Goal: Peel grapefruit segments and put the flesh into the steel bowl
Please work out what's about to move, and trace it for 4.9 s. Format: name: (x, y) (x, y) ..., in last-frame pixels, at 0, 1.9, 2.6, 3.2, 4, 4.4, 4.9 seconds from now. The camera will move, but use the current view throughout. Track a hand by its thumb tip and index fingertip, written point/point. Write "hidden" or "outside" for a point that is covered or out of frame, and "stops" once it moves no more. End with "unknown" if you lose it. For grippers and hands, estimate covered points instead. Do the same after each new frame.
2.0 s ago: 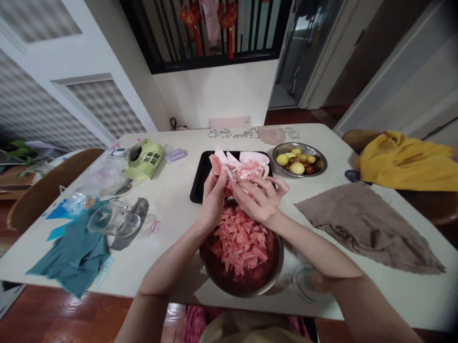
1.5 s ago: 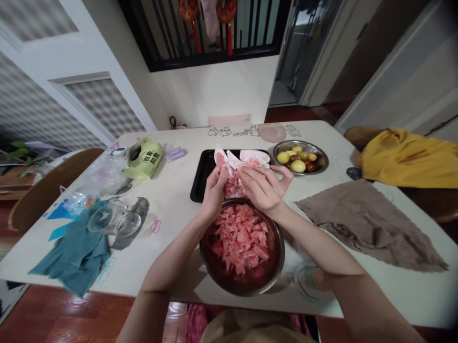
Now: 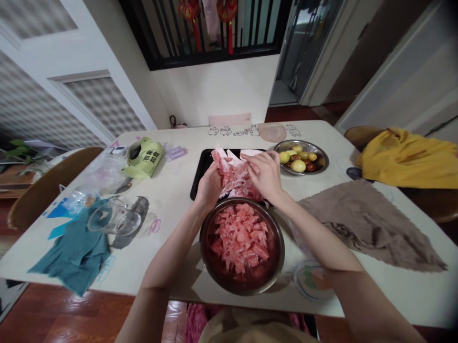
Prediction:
pink grapefruit segment: (223, 171) (222, 175) (227, 173) (233, 166) (242, 165) (239, 173) (234, 174)
left hand: (221, 160)/(231, 160) (214, 167)/(229, 176) (225, 172)/(225, 162) (240, 177)/(237, 158) (241, 183)/(246, 163) (241, 181)/(244, 167) (235, 178)/(234, 166)
right hand: (247, 163)/(240, 158) (233, 188)/(225, 192) (236, 178)/(235, 181) (241, 167)/(244, 174) (244, 166)/(246, 175) (242, 165)/(245, 173) (239, 170)/(238, 159)

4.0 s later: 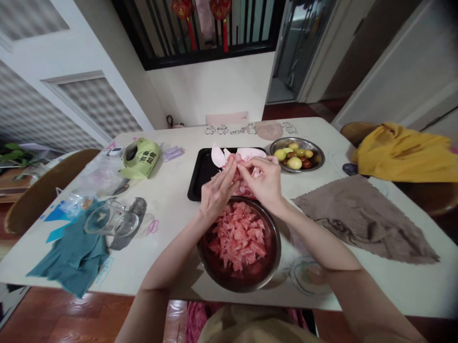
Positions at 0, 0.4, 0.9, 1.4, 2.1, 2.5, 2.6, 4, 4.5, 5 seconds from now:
pink grapefruit segment: (237, 164) (234, 172) (229, 172) (229, 173) (227, 169) (216, 164) (216, 164) (219, 167) (223, 167) (226, 163)
left hand: (237, 181)/(240, 161) (237, 179)/(239, 165) (231, 177)/(229, 164) (232, 176)/(233, 168) (230, 172)/(231, 166) (219, 164)/(222, 161) (218, 165)/(221, 160) (229, 168)/(226, 162) (231, 169)/(226, 162) (210, 158)/(222, 157)
right hand: (239, 164)/(241, 174) (238, 163)/(241, 171) (234, 169)/(232, 157) (242, 182)/(233, 172) (242, 177)/(231, 172) (245, 170)/(237, 169) (245, 168)/(237, 167) (250, 156)/(245, 159) (234, 172)/(226, 160) (239, 164)/(233, 160)

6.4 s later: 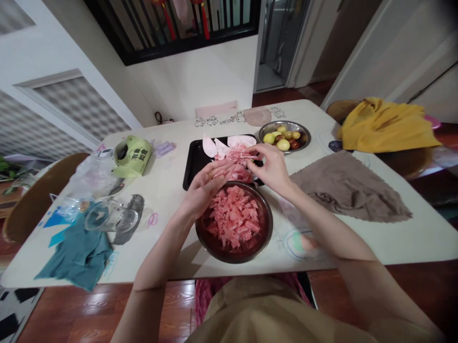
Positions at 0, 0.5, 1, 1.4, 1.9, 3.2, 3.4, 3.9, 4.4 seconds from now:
pink grapefruit segment: (225, 168) (225, 178) (221, 176) (219, 157) (218, 160) (219, 164) (219, 164) (217, 165) (221, 165)
left hand: (228, 177)/(228, 163) (221, 179)/(221, 174) (223, 179)/(220, 174) (222, 162)/(220, 157) (217, 166)/(222, 159) (219, 166)/(221, 163) (220, 166)/(220, 165) (218, 166)/(217, 162) (221, 168)/(221, 169)
right hand: (249, 160)/(245, 155) (241, 185)/(238, 183) (232, 194)/(231, 189) (225, 160)/(221, 160) (223, 163)/(219, 165) (222, 164)/(223, 169) (222, 165)/(223, 170) (225, 162)/(224, 163) (225, 166)/(224, 167)

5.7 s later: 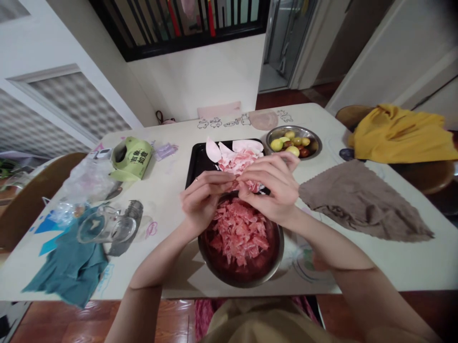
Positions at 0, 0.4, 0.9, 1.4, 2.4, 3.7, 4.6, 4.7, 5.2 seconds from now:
pink grapefruit segment: (235, 182) (232, 180) (234, 181) (229, 180) (218, 182) (224, 178) (221, 178) (221, 177) (224, 180)
left hand: (227, 185)/(231, 192) (224, 182)/(223, 188) (230, 185)/(228, 190) (232, 184)/(227, 171) (233, 182)/(223, 178) (234, 182)/(229, 170) stops
right hand: (240, 176)/(240, 181) (244, 174)/(242, 177) (240, 178)/(239, 180) (240, 171)/(241, 176) (244, 158)/(245, 162) (235, 177)/(232, 180) (237, 174)/(234, 176) (238, 173)/(237, 173) (239, 174)/(234, 178)

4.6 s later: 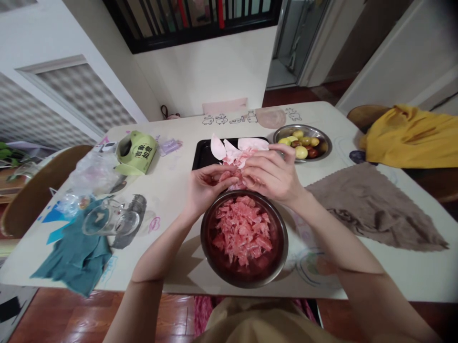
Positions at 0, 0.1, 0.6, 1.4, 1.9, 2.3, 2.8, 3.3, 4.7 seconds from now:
pink grapefruit segment: (227, 176) (227, 175) (230, 179) (244, 205) hidden hidden hidden hidden hidden
left hand: (241, 180)/(237, 170) (240, 178)/(235, 169) (239, 180)/(237, 170) (242, 206)/(255, 207) (224, 217)/(235, 222) (229, 206)/(235, 206) (236, 210)/(259, 211) (235, 201)/(253, 195) (220, 237)/(242, 234)
right hand: (244, 173)/(240, 175) (244, 172)/(243, 173) (246, 174)/(241, 178) (251, 156)/(249, 160) (252, 161)/(249, 164) (252, 163)/(244, 164) (249, 164)/(243, 167) (254, 162)/(244, 166) (246, 207)/(249, 212)

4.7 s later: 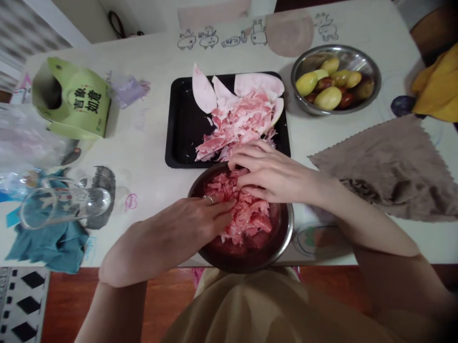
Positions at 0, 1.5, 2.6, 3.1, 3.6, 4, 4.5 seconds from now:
left hand: (208, 226)/(237, 221) (221, 203)/(235, 201) (239, 190)/(246, 192) (239, 191)/(248, 190) (245, 198)/(251, 200) (245, 188)/(247, 188) (231, 163)/(230, 163)
right hand: (243, 186)/(246, 190) (242, 178)/(244, 179) (249, 174)/(249, 172) (250, 179)/(246, 172) (255, 152)/(252, 154) (263, 127)/(258, 133) (262, 140)/(249, 137)

